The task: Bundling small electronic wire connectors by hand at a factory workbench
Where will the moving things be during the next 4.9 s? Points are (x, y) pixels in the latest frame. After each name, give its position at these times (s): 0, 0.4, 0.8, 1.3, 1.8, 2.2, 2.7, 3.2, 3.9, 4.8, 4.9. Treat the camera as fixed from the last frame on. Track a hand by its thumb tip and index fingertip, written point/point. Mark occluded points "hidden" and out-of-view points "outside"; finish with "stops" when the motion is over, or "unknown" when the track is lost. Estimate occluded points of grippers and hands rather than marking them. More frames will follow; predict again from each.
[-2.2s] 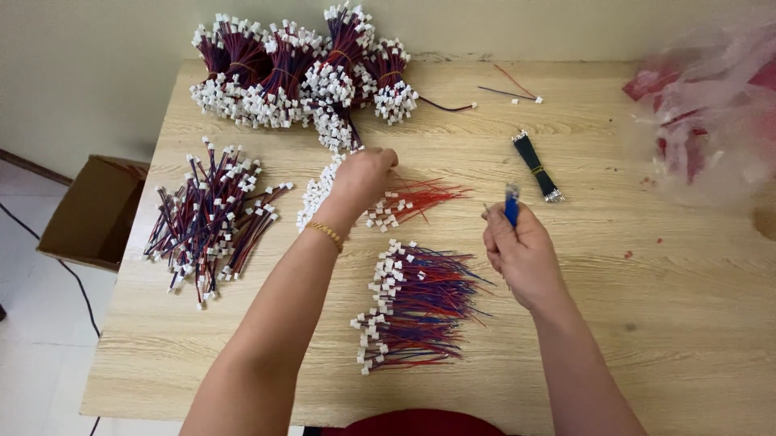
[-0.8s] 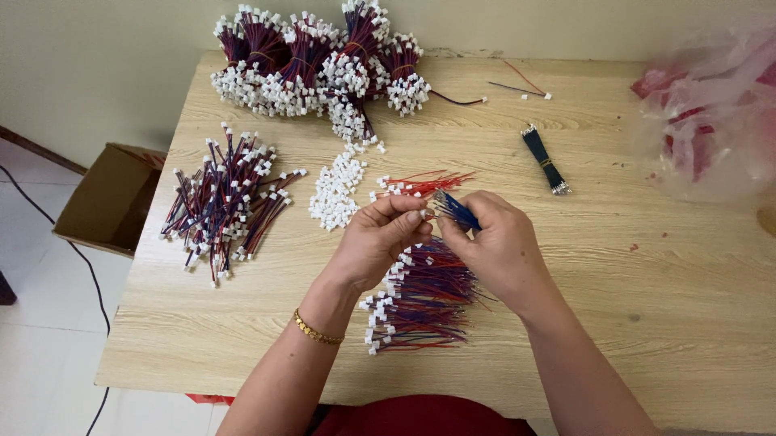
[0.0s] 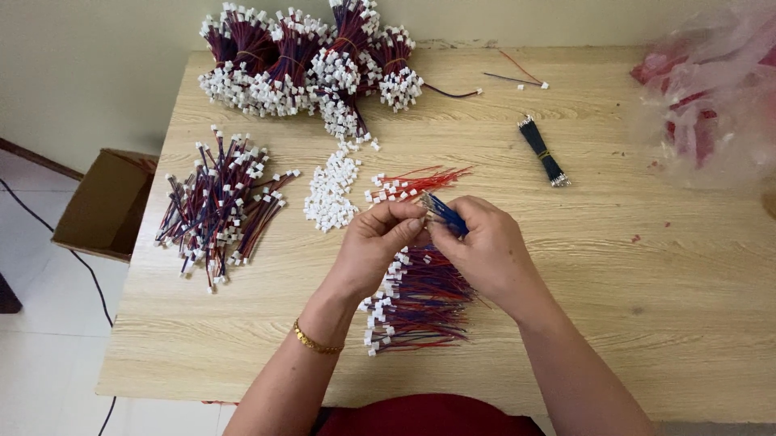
bunch of blue wires: (447, 216) (486, 180) (539, 173) (533, 182) (484, 190) (465, 208) (461, 212) (459, 212) (458, 213) (502, 186) (516, 177)
red wire with white connector: hidden hidden hidden (387, 177) (384, 172) (424, 208) (423, 216) (423, 214) (423, 215) (419, 229) hidden
left hand: (417, 221)/(421, 210) (411, 237)/(415, 228) (369, 193)/(370, 181) (383, 187)/(384, 180) (370, 178)/(375, 166) (422, 212)/(426, 196) (420, 215)/(427, 207) (412, 212)/(422, 200) (411, 214)/(422, 201) (412, 242)/(420, 235) (408, 234)/(414, 228)
right hand: (431, 226)/(438, 224) (470, 184)/(461, 199) (526, 170)/(507, 177) (522, 180)/(514, 179) (461, 192)/(459, 191) (439, 212)/(440, 212) (433, 219)/(437, 220) (433, 223)/(442, 224) (433, 223)/(443, 225) (483, 186)/(474, 201) (498, 177)/(487, 189)

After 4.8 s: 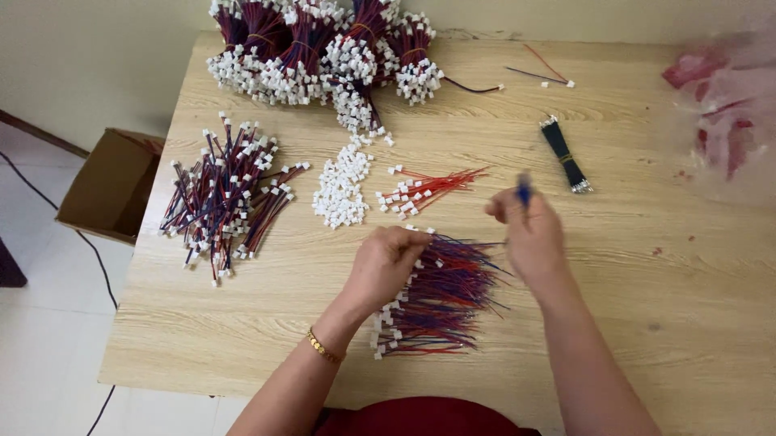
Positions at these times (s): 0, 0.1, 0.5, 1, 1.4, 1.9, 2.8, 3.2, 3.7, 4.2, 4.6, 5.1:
bunch of blue wires: (524, 193) (539, 184) (501, 184) (484, 199) (472, 222) (480, 228) (470, 228) (463, 228) (541, 190) (488, 195) (479, 211) (469, 234)
red wire with white connector: hidden hidden hidden (413, 168) (446, 220) (440, 225) (443, 226) (442, 229) hidden hidden hidden hidden
red wire with white connector: hidden hidden hidden hidden hidden hidden hidden hidden hidden (398, 174) (405, 178) (438, 225)
left hand: (425, 246)/(433, 239) (421, 237)/(427, 231) (401, 165)/(400, 164) (411, 173)/(409, 163) (447, 225)/(450, 217) (431, 223)/(440, 211) (429, 221)/(438, 213) (436, 228)/(443, 219) (421, 227)/(425, 217) (388, 173)/(391, 170) (398, 182)/(403, 175) (434, 233)/(439, 225)
right hand: (504, 192)/(493, 207) (521, 183)/(507, 194) (495, 183)/(487, 193) (476, 194)/(472, 219) (464, 226)/(459, 236) (461, 237)/(463, 240) (455, 230)/(465, 235) (447, 231)/(459, 237) (524, 187)/(511, 198) (482, 195)/(473, 205) (471, 210)/(468, 228) (457, 233)/(455, 243)

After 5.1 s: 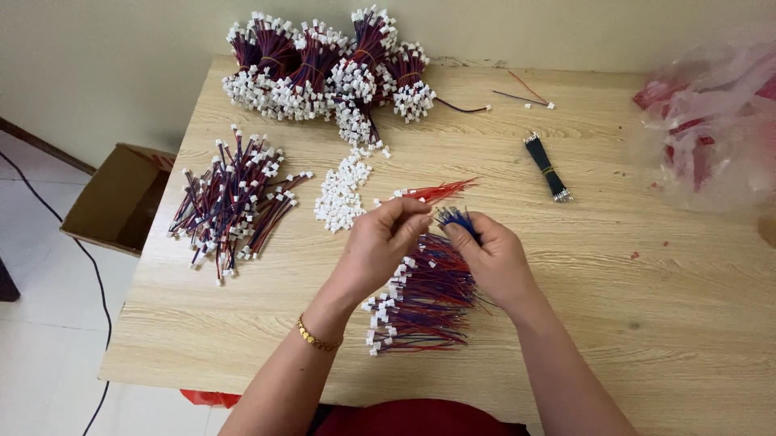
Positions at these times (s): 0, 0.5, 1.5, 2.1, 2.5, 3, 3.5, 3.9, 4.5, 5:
bunch of blue wires: (458, 223) (466, 224) (464, 223) (462, 223) (458, 223) (462, 223) (453, 227) (519, 199) (477, 199) (464, 212)
red wire with white connector: (430, 214) (427, 217) (426, 222) (427, 223) (430, 224) (430, 224) (432, 227) (424, 229) hidden hidden
left hand: (427, 220)/(432, 215) (420, 216)/(430, 219) (416, 222)/(426, 213) (417, 224)/(426, 214) (420, 226)/(427, 216) (420, 228)/(428, 217) (425, 230)/(431, 219) (412, 240)/(416, 233) (410, 191)/(406, 186) (416, 201)/(420, 194)
right hand: (448, 222)/(446, 232) (442, 226)/(450, 226) (441, 229)/(446, 230) (441, 229)/(447, 230) (443, 229)/(454, 232) (444, 223)/(452, 223) (432, 229)/(442, 233) (502, 193)/(491, 203) (473, 200)/(468, 210) (455, 215)/(452, 225)

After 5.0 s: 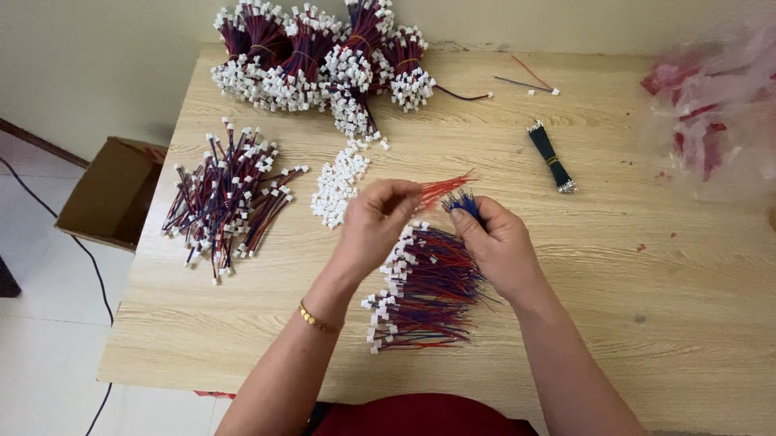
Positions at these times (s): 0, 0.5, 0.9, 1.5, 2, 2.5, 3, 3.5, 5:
bunch of blue wires: (466, 210) (459, 223) (461, 223) (473, 221) (458, 222) (455, 219) (451, 229) (537, 200) (457, 232)
red wire with white connector: (422, 194) (430, 208) (432, 209) (431, 215) (424, 217) (427, 219) (427, 228) (407, 240) hidden
left hand: (416, 199)/(420, 191) (427, 209)/(429, 210) (429, 210)/(432, 204) (424, 212)/(429, 204) (415, 217)/(420, 201) (418, 219)/(420, 199) (422, 229)/(423, 211) (400, 260)/(400, 250) (430, 228)/(434, 223)
right hand: (457, 213)/(453, 223) (443, 225)/(440, 222) (443, 225)/(442, 226) (450, 217)/(454, 222) (443, 218)/(447, 215) (441, 221)/(449, 221) (433, 231)/(440, 230) (523, 190)/(506, 197) (439, 228)/(442, 241)

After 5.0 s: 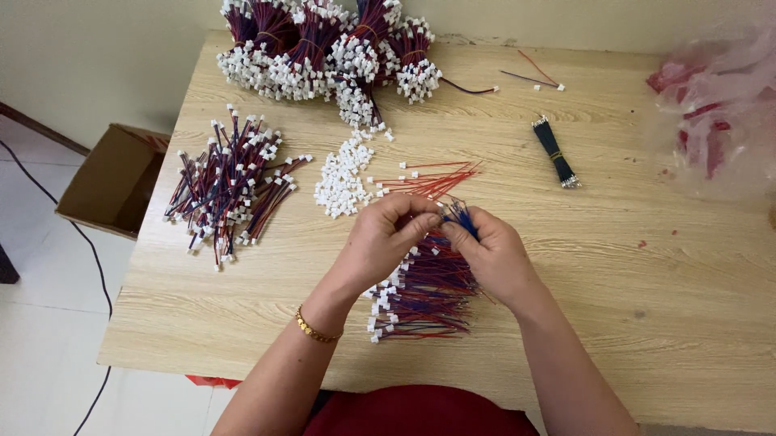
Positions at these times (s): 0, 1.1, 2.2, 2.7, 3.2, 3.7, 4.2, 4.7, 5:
bunch of blue wires: (462, 219) (459, 218) (455, 228) (555, 197) (512, 204) (507, 206) (496, 213) (491, 210) (490, 212)
left hand: (435, 215)/(440, 210) (422, 216)/(430, 199) (431, 227)/(434, 215) (418, 248)/(423, 241) (440, 200)/(443, 206) (442, 211)/(442, 204) (427, 214)/(428, 210) (381, 193)/(381, 186) (381, 195)/(379, 187)
right hand: (444, 215)/(447, 228) (447, 221)/(447, 220) (442, 228)/(445, 226) (538, 188)/(521, 198) (500, 204)/(496, 213) (491, 206)/(490, 210) (481, 214)/(479, 218) (475, 213)/(474, 217) (473, 212)/(471, 218)

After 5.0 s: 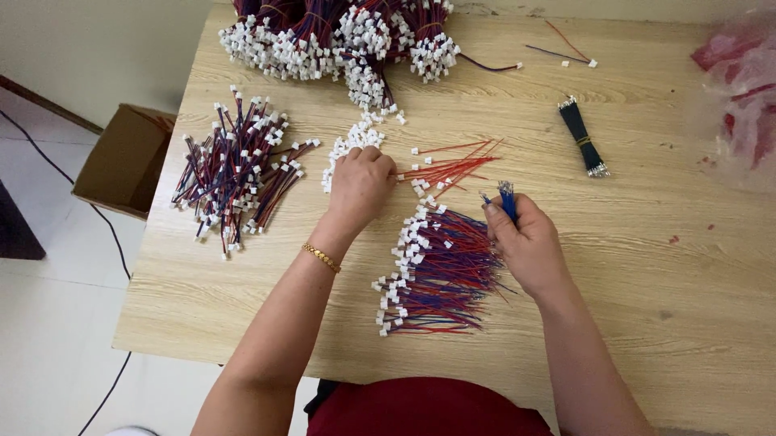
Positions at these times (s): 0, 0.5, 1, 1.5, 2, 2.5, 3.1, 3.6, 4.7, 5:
bunch of blue wires: (508, 206) (510, 206) (512, 207) (513, 209) (489, 226) (476, 231) (489, 226) (479, 225) (496, 210) (564, 187)
red wire with white connector: hidden hidden (431, 197) (426, 198) (438, 220) (445, 227) (449, 225) (443, 227) (450, 227) hidden
left hand: (392, 182)/(389, 174) (418, 208)/(422, 203) (421, 208)/(425, 200) (415, 208)/(415, 200) (419, 225)/(431, 216) (441, 232)/(444, 226) (437, 227)/(444, 216) (435, 227)/(445, 216) (439, 233)/(447, 223) (423, 196)/(434, 185)
right hand: (490, 206)/(488, 212) (491, 208)/(490, 211) (493, 209)/(491, 215) (494, 215)/(491, 220) (468, 228)/(466, 230) (455, 235)/(453, 235) (462, 234)/(466, 231) (456, 234)/(464, 230) (486, 217)/(471, 232) (554, 184)/(534, 189)

